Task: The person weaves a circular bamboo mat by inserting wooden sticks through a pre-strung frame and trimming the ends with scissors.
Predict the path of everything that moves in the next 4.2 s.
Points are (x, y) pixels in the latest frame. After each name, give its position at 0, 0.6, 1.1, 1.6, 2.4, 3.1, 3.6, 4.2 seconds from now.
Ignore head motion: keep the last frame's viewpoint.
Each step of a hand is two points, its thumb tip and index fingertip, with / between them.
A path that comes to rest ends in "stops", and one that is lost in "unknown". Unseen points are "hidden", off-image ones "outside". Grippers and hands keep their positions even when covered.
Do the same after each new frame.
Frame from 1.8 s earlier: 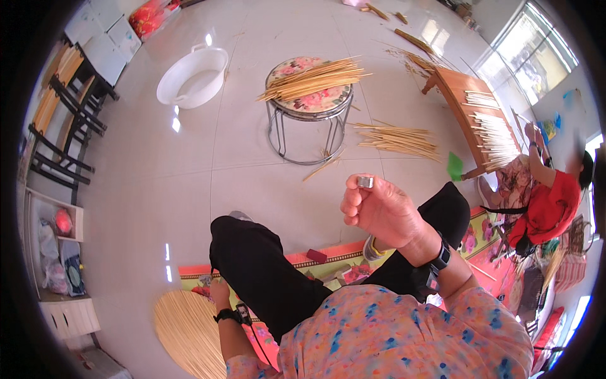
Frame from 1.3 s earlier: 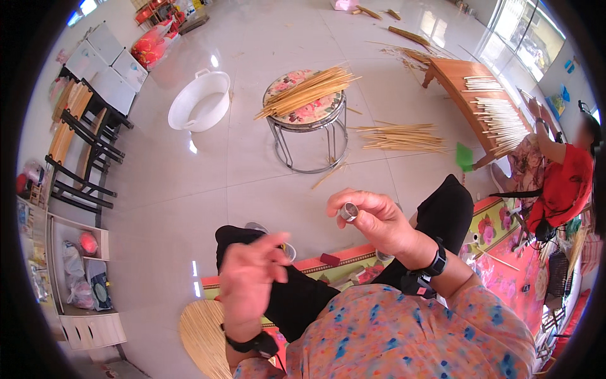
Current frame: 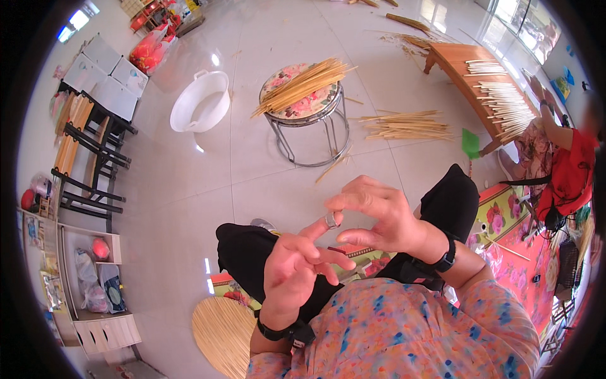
silver metal thimble ring: (332, 220) hidden hidden (355, 249) (356, 265) (363, 245) hidden hidden
left hand: (304, 269)/(315, 253) (337, 277)/(335, 277) (335, 297)/(337, 298) (343, 302)/(346, 293) (336, 296)/(332, 289) (343, 292)/(338, 289) (352, 298)/(344, 294) (337, 272)/(337, 260)
right hand: (340, 243)/(333, 208) (343, 238)/(341, 220) (352, 256)/(351, 245) (361, 258)/(357, 240) (361, 275)/(353, 259) (362, 257)/(358, 236) (361, 249)/(359, 238) (364, 249)/(363, 241)

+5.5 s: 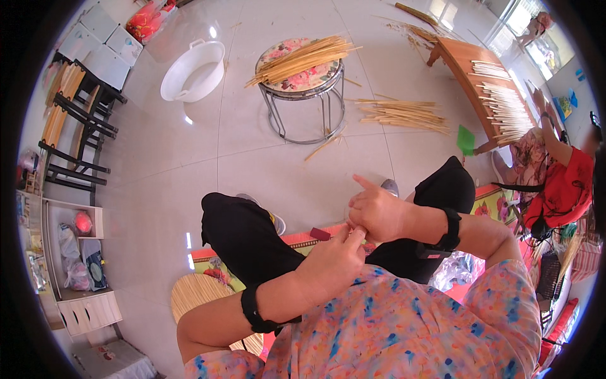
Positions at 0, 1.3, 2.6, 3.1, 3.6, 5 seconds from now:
silver metal thimble ring: hidden hidden (309, 183) (297, 178) (306, 210) (323, 197)
left hand: (349, 257)/(347, 250) (360, 270)/(360, 267) (225, 210)/(273, 161) (217, 200)/(272, 155) (303, 222)/(295, 183) (305, 286)/(290, 175)
right hand: (358, 229)/(363, 222) (345, 208)/(354, 207) (326, 202)/(310, 177) (324, 201)/(304, 176) (331, 189)/(318, 179) (323, 200)/(314, 192)

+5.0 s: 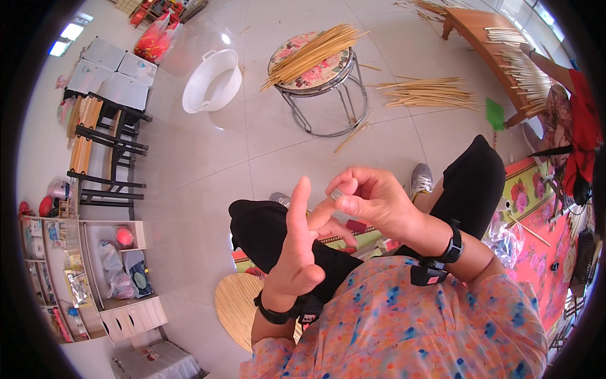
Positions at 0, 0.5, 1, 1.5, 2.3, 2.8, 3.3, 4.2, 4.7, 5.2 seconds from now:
silver metal thimble ring: (335, 195) (352, 216) (348, 228) (345, 239) (343, 210) hidden hidden (261, 211) (237, 247) hidden
left hand: (315, 285)/(301, 177) (251, 243)/(310, 178) (347, 304)/(365, 233) (354, 293)/(342, 216) (342, 266)/(337, 212) (364, 259)/(352, 256) (317, 216)/(342, 212) (222, 228)/(235, 190) (207, 249)/(222, 230) (231, 306)/(233, 305)
right hand: (337, 197)/(331, 189) (347, 230)/(348, 210) (355, 259)/(351, 240) (339, 243)/(343, 226) (345, 225)/(347, 205) (357, 220)/(355, 209) (353, 211)/(349, 200) (352, 206)/(343, 177) (359, 204)/(351, 197) (385, 175)/(399, 183)

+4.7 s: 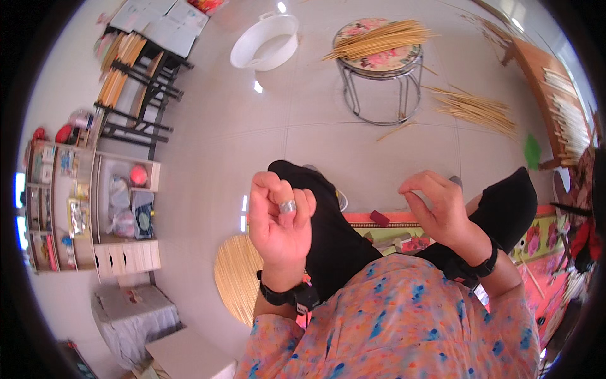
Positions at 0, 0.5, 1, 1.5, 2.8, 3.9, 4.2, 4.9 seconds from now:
silver metal thimble ring: (287, 207) hidden hidden hidden hidden (394, 140) (416, 119) hidden
short white thread: hidden hidden hidden hidden (192, 219) (379, 188) (457, 173) (448, 178)
sewing needle: hidden hidden hidden hidden hidden hidden (464, 197) (449, 206)
left hand: (250, 201)/(276, 184) (233, 266)/(236, 265) (299, 291)/(306, 293) (288, 280)/(277, 283) (197, 219)/(203, 217) (391, 133)/(392, 141) (410, 115)/(407, 128) (453, 177)/(450, 179)
right hand: (410, 196)/(407, 187) (442, 176)/(451, 187) (350, 199)/(317, 169) (370, 183)/(352, 175) (384, 226)/(377, 212) (454, 207)/(458, 201) (465, 202)/(467, 199) (453, 215)/(450, 212)

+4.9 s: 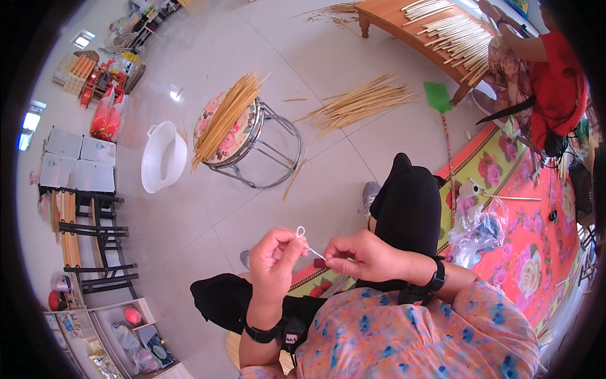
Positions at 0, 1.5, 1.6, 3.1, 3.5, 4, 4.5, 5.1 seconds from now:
short white thread: (303, 241) (311, 253) (313, 254) (277, 235) (253, 222) hidden hidden hidden
sewing needle: (324, 259) hidden hidden (328, 242) hidden hidden hidden hidden
left hand: (302, 241)/(302, 243) (301, 250)/(299, 254) (296, 249)/(296, 254) (249, 235)/(251, 238) (245, 228)/(243, 225) (248, 226)/(244, 218) (258, 248)/(257, 244) (262, 256)/(260, 251)
right hand: (331, 266)/(331, 261) (331, 252)/(332, 251) (334, 245)/(335, 240) (343, 243)/(342, 238) (447, 158)/(447, 154) (432, 195)/(435, 196) (434, 172)/(439, 163) (418, 154)/(420, 147)

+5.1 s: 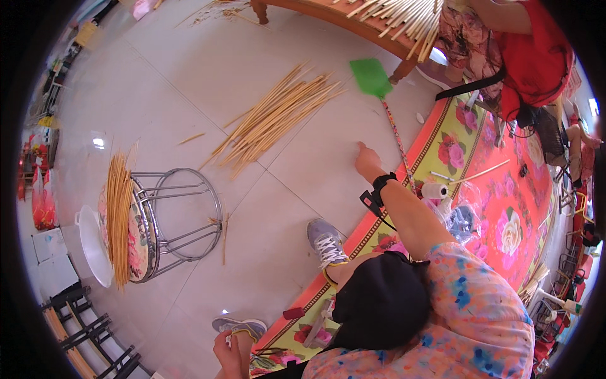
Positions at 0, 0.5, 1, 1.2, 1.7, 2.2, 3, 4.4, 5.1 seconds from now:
silver metal thimble ring: hidden hidden hidden hidden outside (503, 246) hidden hidden hidden
long white thread: hidden hidden (388, 169) (415, 182) (492, 221) (529, 254) (486, 281) (384, 356) outside
left hand: (233, 337)/(229, 332) (234, 336)/(230, 332) (223, 337)/(215, 326) (207, 342)/(196, 329) outside (492, 279)/(506, 250) (528, 348)/(524, 341) unknown
right hand: (359, 156)/(360, 145) (362, 152)/(361, 152) (400, 180)/(396, 170) (433, 194)/(429, 182) (508, 231)/(507, 218) (539, 266)/(541, 248) (466, 259)/(478, 215) (520, 157)/(512, 151) (505, 183)/(498, 158)

